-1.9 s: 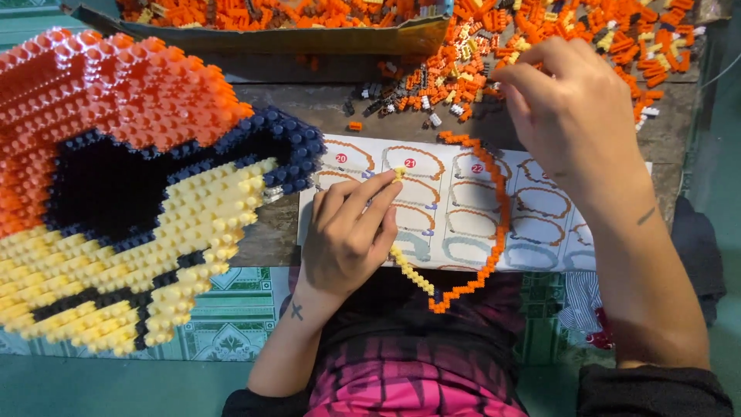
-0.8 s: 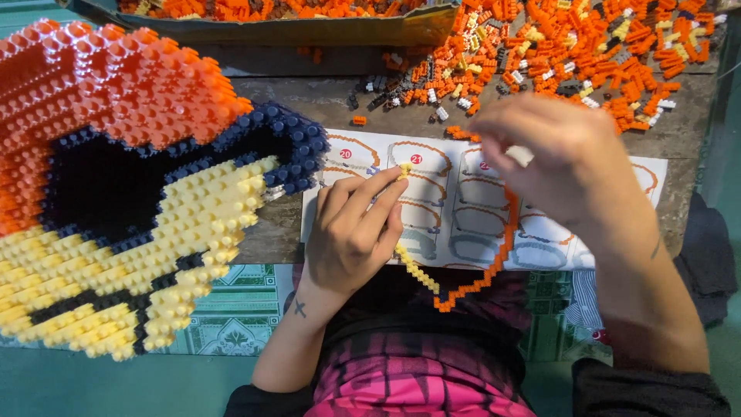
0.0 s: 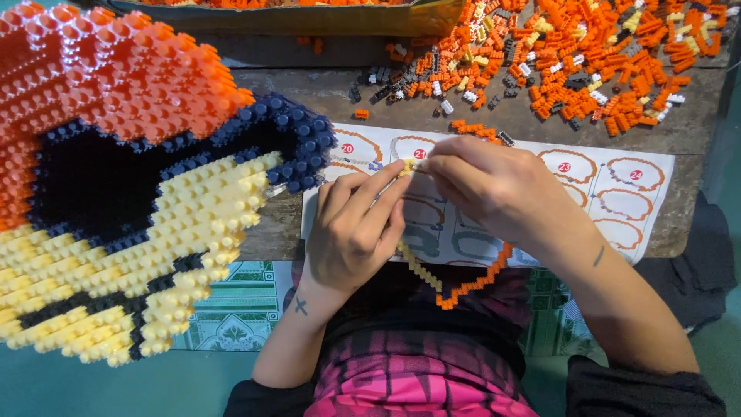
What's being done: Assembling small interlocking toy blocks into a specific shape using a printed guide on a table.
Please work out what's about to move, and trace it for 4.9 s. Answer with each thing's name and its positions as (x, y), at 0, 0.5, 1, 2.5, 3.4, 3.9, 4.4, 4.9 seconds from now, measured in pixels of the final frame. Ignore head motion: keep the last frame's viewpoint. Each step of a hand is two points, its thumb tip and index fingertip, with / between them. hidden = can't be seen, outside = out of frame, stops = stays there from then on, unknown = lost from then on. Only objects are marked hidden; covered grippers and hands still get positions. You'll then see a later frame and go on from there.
left hand: (394, 203)/(405, 172) (393, 203)/(402, 175) (391, 205)/(401, 174) (388, 202)/(400, 171) (391, 200)/(400, 172) (390, 201)/(400, 170) (385, 198)/(396, 164) (396, 190)/(388, 151)
right hand: (438, 176)/(433, 164) (424, 170)/(421, 158) (422, 174)/(413, 162) (420, 166)/(415, 157) (423, 161)/(416, 155) (423, 165)/(415, 159) (426, 173)/(418, 157) (433, 160)/(423, 150)

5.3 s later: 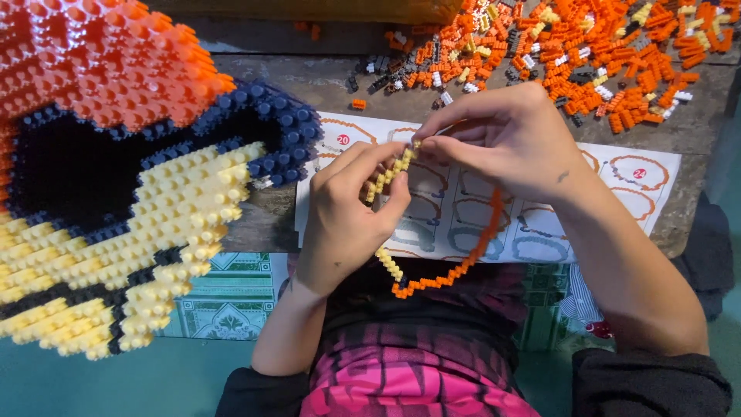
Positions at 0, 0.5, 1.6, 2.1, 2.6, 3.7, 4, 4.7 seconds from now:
curved chain of orange and yellow blocks: (468, 263) (462, 260) (455, 262) (454, 262) (450, 261) (459, 254) (466, 248) (472, 265)
left hand: (400, 179)/(403, 146) (403, 173)/(403, 153) (400, 173)/(401, 150) (400, 171)/(401, 147) (396, 168)/(396, 146) (390, 150)/(388, 120) (386, 157)/(381, 124) (374, 181)/(374, 158)
right hand: (438, 149)/(424, 133) (431, 155)/(424, 137) (425, 157)/(424, 137) (420, 155)/(422, 137) (416, 155)/(418, 137) (493, 178)/(508, 151) (484, 177)/(492, 139) (475, 175)/(474, 135)

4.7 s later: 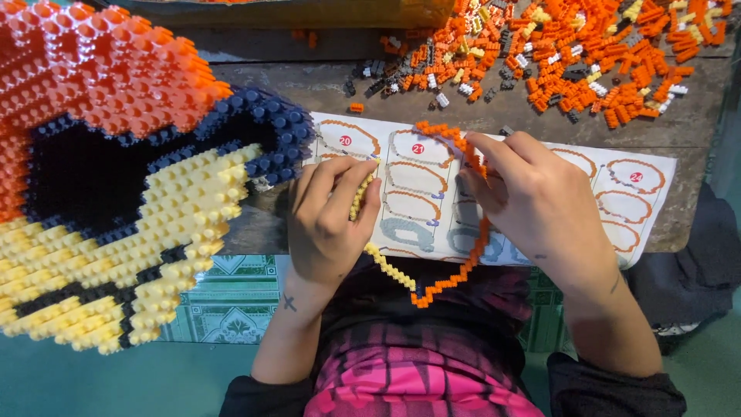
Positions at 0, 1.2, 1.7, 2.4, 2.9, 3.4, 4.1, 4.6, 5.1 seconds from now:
right hand: (472, 176)/(470, 136) (491, 49)/(489, 43) (495, 52)/(492, 51) (471, 146)/(463, 138) (441, 183)/(428, 165) (414, 178)/(409, 161) (394, 167)/(387, 154) stops

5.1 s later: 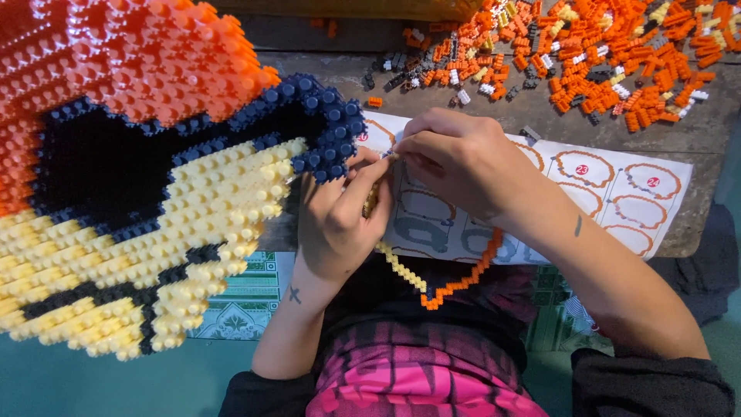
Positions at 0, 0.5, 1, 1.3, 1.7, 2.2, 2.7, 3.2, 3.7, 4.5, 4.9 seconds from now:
left hand: (380, 177)/(383, 160) (379, 177)/(383, 156) (380, 181)/(383, 161) (381, 177)/(382, 159) (381, 177)/(393, 148) (382, 177)/(393, 147) (385, 177)/(395, 150) (386, 178)/(390, 158) stops
right hand: (412, 160)/(406, 152) (410, 164)/(403, 154) (409, 169)/(408, 159) (422, 168)/(401, 148) (534, 61)/(519, 44) (482, 74)/(490, 61) (507, 57)/(508, 41) (517, 35)/(519, 33) (526, 37)/(526, 26) (527, 39)/(522, 31) (525, 39)/(523, 32)

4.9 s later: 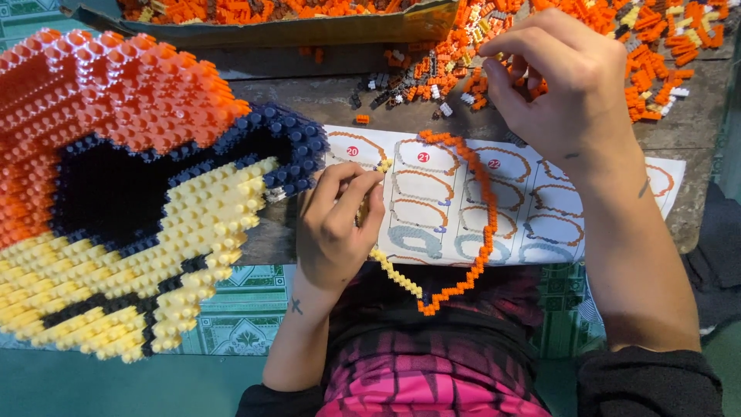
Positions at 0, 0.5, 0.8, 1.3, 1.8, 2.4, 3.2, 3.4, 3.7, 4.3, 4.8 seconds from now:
right hand: (495, 58)/(490, 52) (493, 61)/(488, 55) (493, 62)/(488, 57) (492, 64)/(486, 56) (467, 100)/(458, 95) (413, 169)/(408, 160) (406, 164)/(400, 161) (406, 167)/(400, 163) (436, 125)/(434, 129) (532, 49)/(537, 36) (409, 162)/(396, 155)

